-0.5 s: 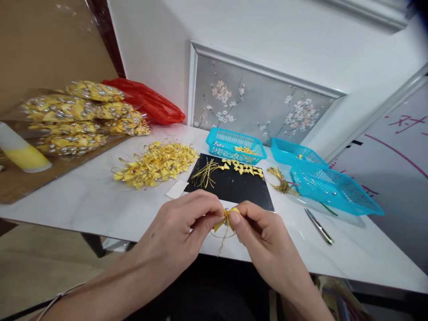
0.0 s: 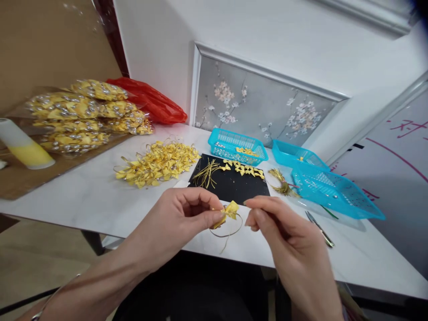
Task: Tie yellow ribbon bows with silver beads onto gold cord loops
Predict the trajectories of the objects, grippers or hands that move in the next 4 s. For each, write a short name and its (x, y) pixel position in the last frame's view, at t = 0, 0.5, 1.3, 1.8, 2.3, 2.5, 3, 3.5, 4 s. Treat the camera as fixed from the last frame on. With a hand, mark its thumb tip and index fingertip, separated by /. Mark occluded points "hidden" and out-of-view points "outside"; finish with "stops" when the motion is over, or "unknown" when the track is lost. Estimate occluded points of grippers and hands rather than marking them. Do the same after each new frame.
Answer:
left hand: (228, 214)/(225, 218) (219, 213)/(222, 209) (221, 212)/(222, 207) (221, 215)/(220, 211) (226, 215)/(222, 216) (225, 217)/(222, 218) (224, 218)/(221, 218) (225, 221)/(222, 222) (222, 221)/(225, 221)
right hand: (256, 213)/(246, 205) (240, 224)/(229, 233) (235, 230)/(222, 223) (237, 227)/(222, 225) (239, 226)/(222, 223) (238, 226)/(222, 225) (237, 228)/(221, 222) (235, 225)/(221, 228) (239, 226)/(231, 220)

